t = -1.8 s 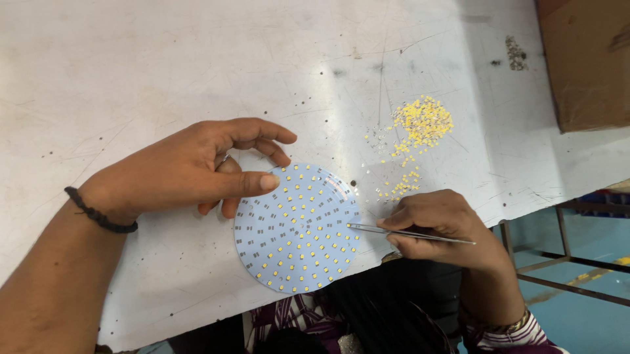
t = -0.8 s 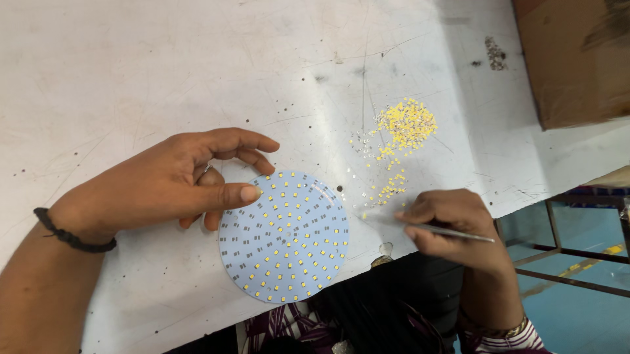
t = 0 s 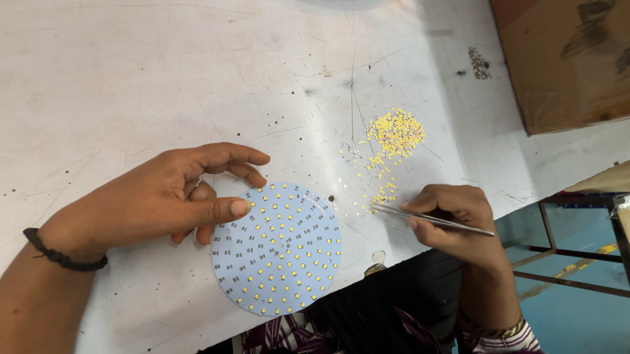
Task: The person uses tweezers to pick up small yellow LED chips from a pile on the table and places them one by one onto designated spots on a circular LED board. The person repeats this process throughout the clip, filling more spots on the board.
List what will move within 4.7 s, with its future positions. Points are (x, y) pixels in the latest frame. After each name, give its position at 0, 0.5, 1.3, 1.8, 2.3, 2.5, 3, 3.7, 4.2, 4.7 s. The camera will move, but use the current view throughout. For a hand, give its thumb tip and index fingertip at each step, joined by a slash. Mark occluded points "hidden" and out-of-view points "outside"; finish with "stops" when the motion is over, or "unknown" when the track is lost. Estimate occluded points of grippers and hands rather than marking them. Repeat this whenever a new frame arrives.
metal tweezers: (433, 219) (426, 220) (291, 256) (428, 206) (419, 226) (420, 225) (402, 249) (383, 229) (457, 227) (430, 230)
left hand: (251, 204)/(265, 161) (248, 205)/(269, 158) (234, 202)/(249, 155) (242, 201)/(264, 155) (251, 200)/(266, 160) (253, 200)/(268, 159) (239, 206)/(262, 160) (243, 205)/(260, 160) (251, 192)/(261, 145) (240, 206)/(270, 153)
right hand: (411, 219)/(410, 211) (404, 220)/(406, 211) (267, 245)/(277, 236) (411, 193)/(411, 189) (397, 220)/(404, 208) (396, 220)/(402, 209) (379, 253)/(382, 244) (366, 241)/(366, 231) (430, 204)/(438, 200) (408, 223)/(413, 216)

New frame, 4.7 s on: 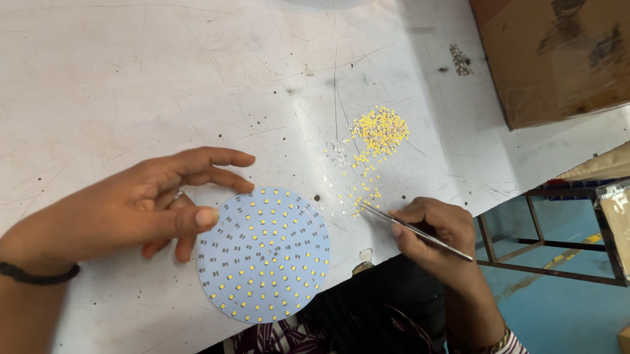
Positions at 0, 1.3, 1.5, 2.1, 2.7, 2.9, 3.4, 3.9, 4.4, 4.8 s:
metal tweezers: (415, 231) (351, 298) (351, 298) (405, 228) (406, 229) (401, 227) (393, 235) (347, 252) (399, 235) (415, 214)
left hand: (218, 213)/(251, 159) (204, 215)/(240, 160) (203, 216)/(237, 160) (227, 207)/(248, 160) (225, 207)/(249, 161) (227, 209)/(248, 160) (217, 211)/(245, 159) (213, 211)/(241, 156) (223, 209)/(249, 158) (233, 208)/(249, 161)
right hand: (394, 225)/(398, 218) (329, 287)/(341, 281) (329, 287)/(340, 280) (384, 219)/(392, 212) (384, 222)/(389, 213) (382, 220)/(386, 208) (372, 225)/(373, 216) (328, 262)/(324, 248) (363, 237)/(365, 228) (392, 211)/(396, 204)

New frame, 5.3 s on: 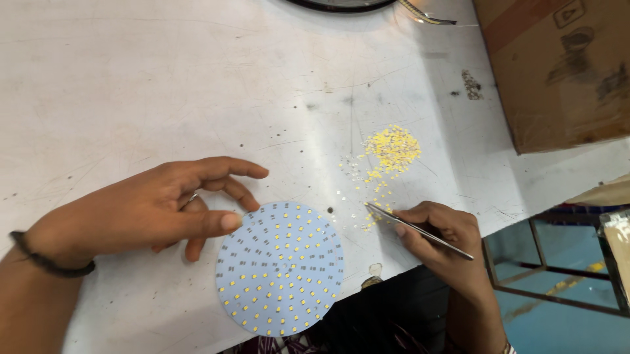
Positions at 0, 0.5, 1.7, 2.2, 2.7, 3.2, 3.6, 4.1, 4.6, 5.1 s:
metal tweezers: (420, 231) (318, 289) (424, 243) (422, 242) (373, 271) (329, 270) (327, 278) (396, 238) (409, 219) (405, 219)
left hand: (251, 222)/(267, 172) (222, 223)/(247, 171) (249, 224)/(255, 177) (247, 224)/(252, 178) (230, 228)/(253, 176) (221, 225)/(246, 172) (222, 224)/(246, 171) (225, 225)/(248, 173) (245, 224)/(263, 179) (237, 223)/(265, 173)
right hand: (400, 228)/(400, 217) (290, 278)/(303, 267) (407, 230)/(411, 225) (401, 231)/(407, 224) (347, 270)/(352, 256) (304, 280)/(309, 264) (303, 282)/(306, 266) (372, 230)/(376, 222) (388, 217)/(392, 204) (384, 215)/(384, 204)

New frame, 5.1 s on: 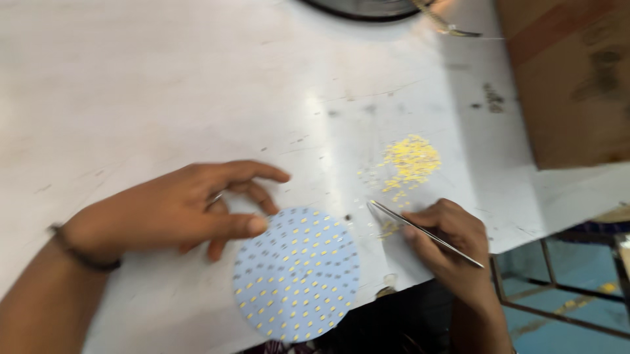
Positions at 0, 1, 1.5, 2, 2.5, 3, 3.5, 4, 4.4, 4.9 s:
metal tweezers: (427, 234) (338, 281) (389, 265) (467, 246) (456, 241) (452, 241) (449, 238) (477, 214) (371, 277) (332, 285)
left hand: (264, 228)/(291, 177) (251, 234)/(272, 177) (245, 230)/(267, 175) (269, 224)/(283, 178) (266, 229)/(273, 184) (267, 229)/(268, 185) (273, 230)/(276, 182) (292, 218)/(296, 176) (269, 224)/(279, 171) (263, 222)/(281, 169)
right hand: (406, 228)/(407, 217) (313, 290)/(314, 269) (358, 263)/(362, 253) (448, 242)/(445, 232) (432, 234)/(436, 229) (429, 236)/(433, 227) (428, 234)/(431, 224) (500, 219)/(491, 233) (348, 275)/(352, 267) (306, 278)/(313, 265)

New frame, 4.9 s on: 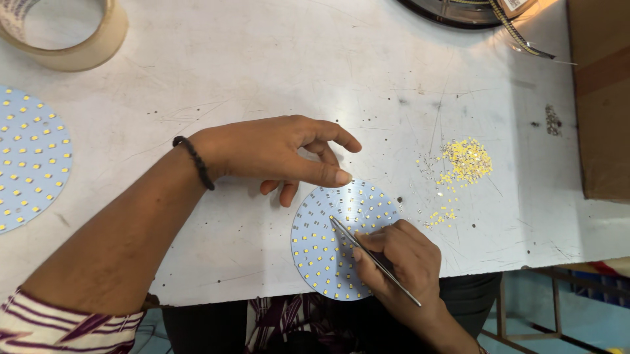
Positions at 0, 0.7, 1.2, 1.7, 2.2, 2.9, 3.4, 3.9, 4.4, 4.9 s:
metal tweezers: (376, 261) (501, 263) (494, 258) (385, 270) (372, 264) (505, 259) (483, 260) (506, 248) (401, 256) (387, 249)
left hand: (343, 181)/(350, 146) (350, 187)/(349, 153) (358, 188)/(357, 155) (337, 180)/(343, 150) (336, 177)/(339, 147) (331, 182)/(337, 152) (349, 184)/(352, 153) (344, 181)/(345, 153) (339, 179)/(343, 146) (339, 178)/(343, 145)
right hand: (352, 250)/(361, 239) (486, 247)/(491, 246) (478, 242)/(485, 241) (364, 255)/(374, 250) (353, 255)/(363, 245) (489, 247)/(497, 241) (464, 247)/(468, 241) (485, 241)/(490, 234) (377, 257)/(380, 243) (365, 257)/(363, 236)

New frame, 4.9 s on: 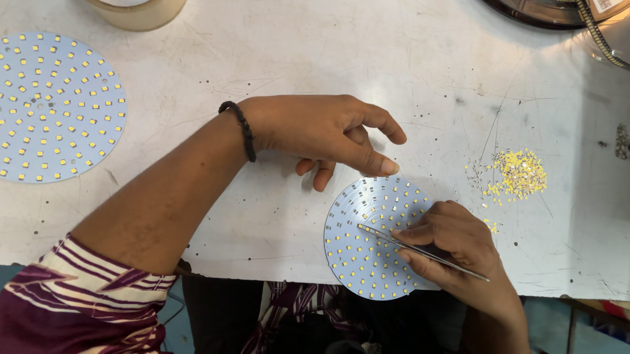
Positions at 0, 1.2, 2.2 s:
metal tweezers: (423, 253) (545, 278) (551, 284)
left hand: (388, 170)/(389, 137) (378, 186)/(387, 148) (383, 197)/(379, 161)
right hand: (398, 257)/(399, 235) (518, 269)/(527, 259) (524, 269)/(529, 262)

